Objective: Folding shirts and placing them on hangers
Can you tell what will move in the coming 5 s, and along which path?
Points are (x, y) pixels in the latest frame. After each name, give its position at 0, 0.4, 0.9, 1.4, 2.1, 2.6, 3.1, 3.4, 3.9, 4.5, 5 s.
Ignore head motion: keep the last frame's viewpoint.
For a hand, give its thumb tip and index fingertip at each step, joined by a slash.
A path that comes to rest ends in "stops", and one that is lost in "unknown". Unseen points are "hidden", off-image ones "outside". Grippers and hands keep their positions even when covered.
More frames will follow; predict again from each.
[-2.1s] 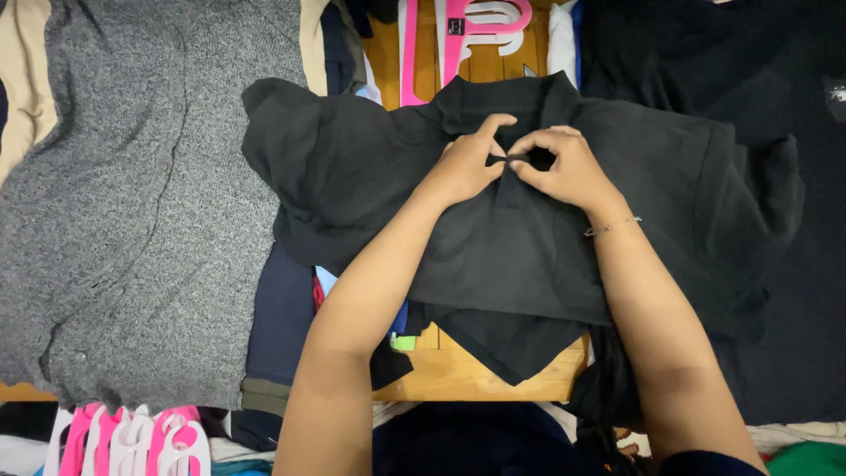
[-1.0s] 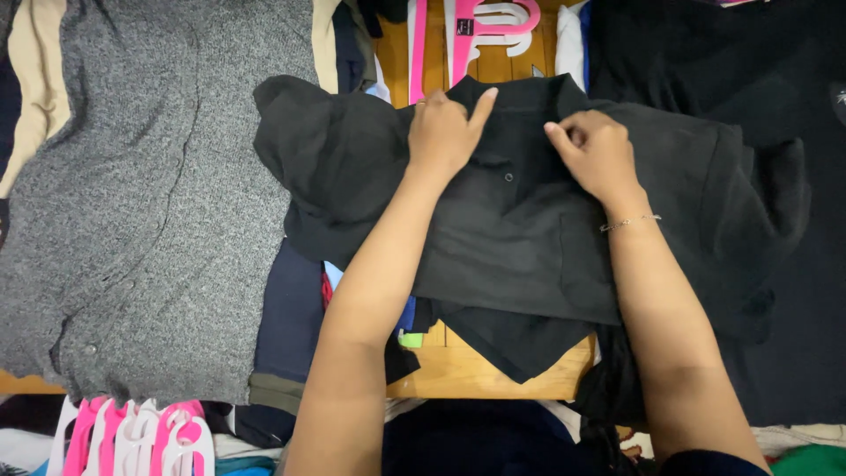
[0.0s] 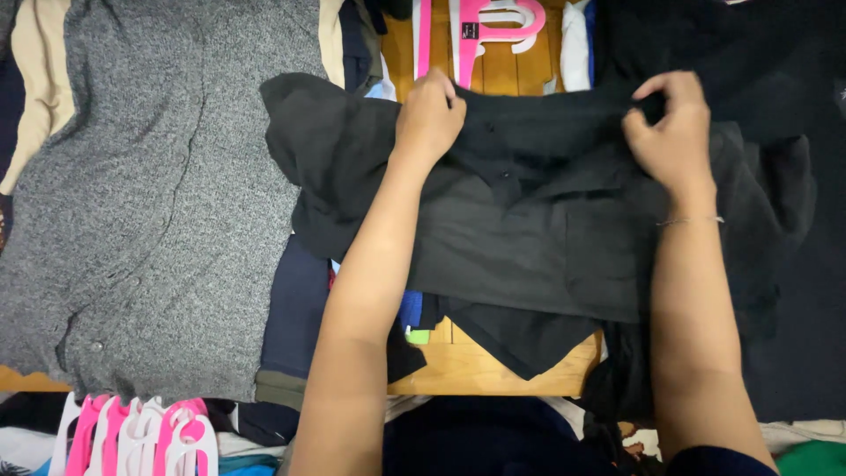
pink plastic hanger: (463, 32) (463, 32) (461, 21) (539, 19) (553, 81) (661, 54) (662, 93) (678, 79) (667, 85) (657, 92) (623, 93)
left hand: (451, 98)/(447, 105) (460, 126)/(438, 115) (458, 127)/(454, 132) (456, 130)/(459, 142) (471, 139)/(452, 137) (446, 122)/(464, 76) (434, 98)/(448, 50) (453, 91)/(444, 58) (444, 84)/(453, 37) (470, 96)/(493, 43) (462, 90)/(482, 35)
right hand: (641, 113)/(640, 97) (545, 135)/(538, 112) (454, 90)/(479, 114) (622, 63)/(611, 90) (589, 153)/(615, 96) (714, 151)/(764, 71) (727, 174)/(761, 98) (742, 156)/(792, 82) (735, 167)/(772, 92) (729, 170)/(754, 105) (697, 168)/(714, 111)

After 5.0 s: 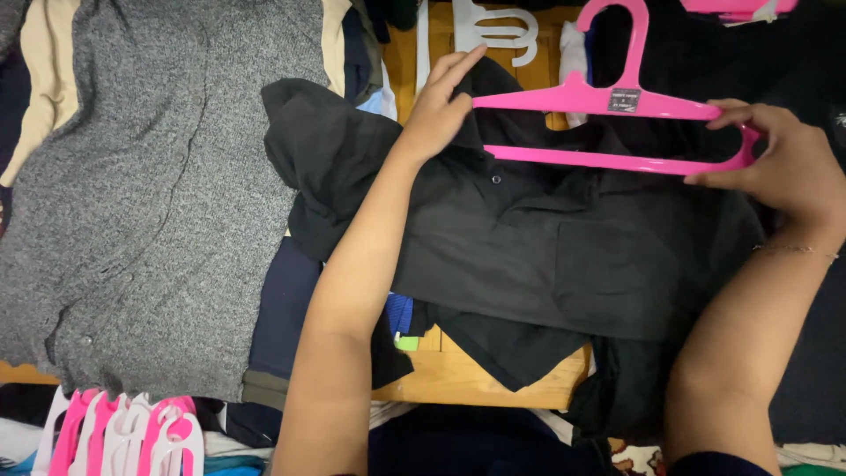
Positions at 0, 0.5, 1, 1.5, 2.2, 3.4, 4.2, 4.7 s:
pink plastic hanger: (623, 107) (622, 115) (619, 123) (562, 125) (546, 136) (545, 113) (542, 89) (527, 70)
left hand: (463, 98)/(485, 45) (436, 129)/(489, 99) (485, 103)/(492, 100) (481, 95)/(497, 90) (498, 98)/(509, 95) (520, 109)/(532, 103) (474, 151)/(461, 64) (465, 145)/(439, 66)
right hand: (694, 183)/(712, 128) (692, 185)/(709, 145) (697, 195)/(709, 152) (634, 190)/(646, 153) (624, 199)/(647, 173) (615, 183)/(650, 166) (618, 160)/(636, 130) (580, 172)/(616, 161)

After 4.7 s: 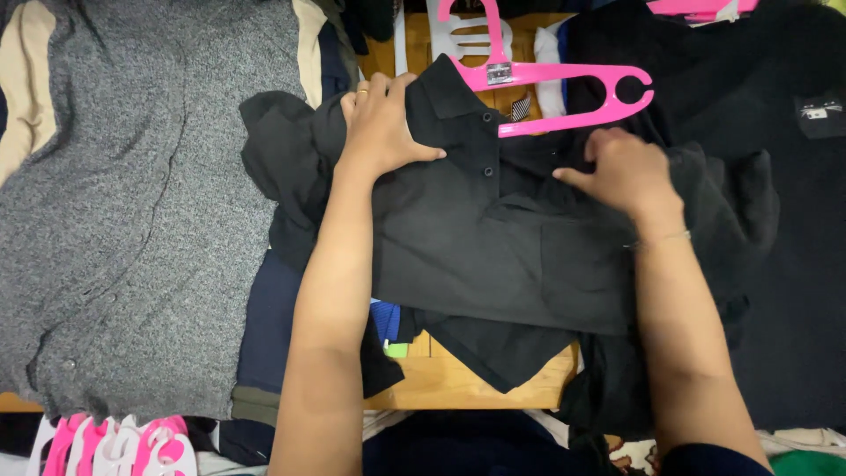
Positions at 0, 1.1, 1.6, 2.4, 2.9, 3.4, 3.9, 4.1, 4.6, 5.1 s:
black polo shirt: (502, 225) (498, 228) (496, 228) (498, 229) (508, 235) (499, 233) (500, 233) (500, 233) (508, 244) (509, 229)
pink plastic hanger: (500, 79) (499, 109) (496, 104) (483, 111) (516, 120) (492, 106) (492, 117) (494, 119) (528, 134) (562, 92)
left hand: (444, 154)/(415, 78) (423, 179)/(412, 91) (420, 175)/(411, 85) (428, 179)/(412, 93) (461, 182)/(448, 101) (445, 168)/(428, 90) (441, 179)/(426, 97) (443, 184)/(431, 100) (476, 195)/(464, 108) (463, 142)/(454, 72)
right hand: (558, 175)/(592, 163) (650, 149)/(647, 148) (660, 124)/(661, 125) (600, 121)/(600, 116) (594, 109)/(600, 118) (624, 137)/(637, 122) (656, 126)/(659, 116) (618, 124)/(619, 120) (578, 122)/(574, 109) (614, 111)/(627, 80)

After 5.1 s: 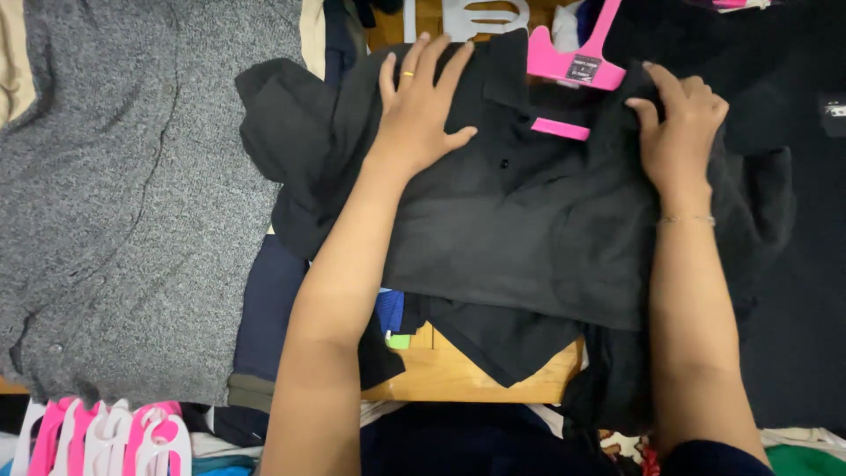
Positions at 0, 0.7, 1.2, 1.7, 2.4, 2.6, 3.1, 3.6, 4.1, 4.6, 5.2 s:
pink plastic hanger: (582, 75) (549, 63) (531, 77) stops
left hand: (473, 125)/(468, 47) (510, 213)/(504, 186) (501, 206)/(509, 199) (506, 218)/(495, 226) (516, 151)/(516, 135) (515, 150)/(519, 136) (511, 150)/(526, 129) (521, 161)/(527, 125) (515, 154)/(518, 121) (515, 150)/(508, 116) (512, 145)/(505, 108)
right hand: (633, 98)/(649, 65) (624, 78)/(622, 55) (582, 104)/(586, 70) (522, 168)/(514, 159) (537, 143)/(526, 154) (534, 146)/(526, 157) (526, 152)/(525, 152) (528, 144)/(549, 143) (524, 152)/(529, 152) stops

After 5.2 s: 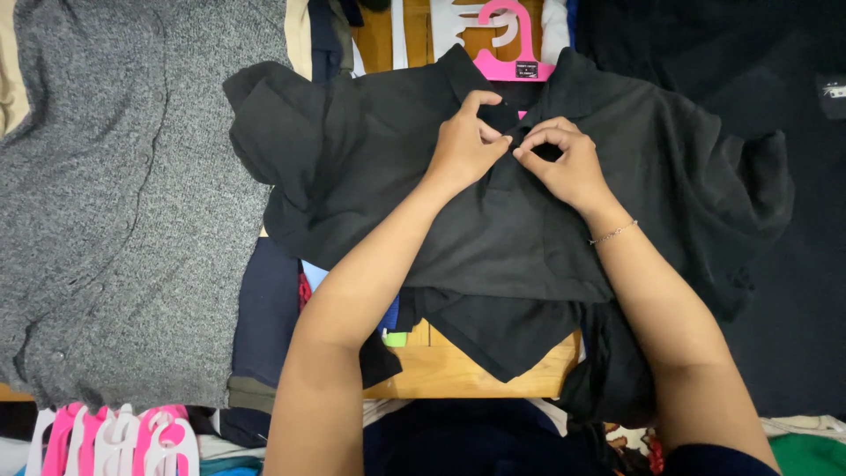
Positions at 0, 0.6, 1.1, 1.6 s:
left hand: (506, 141)/(497, 104) (502, 130)/(516, 107) (495, 99)/(505, 83) (512, 84)/(510, 81)
right hand: (521, 154)/(522, 149) (545, 140)/(543, 117) (548, 103)/(530, 99) (537, 102)/(532, 99)

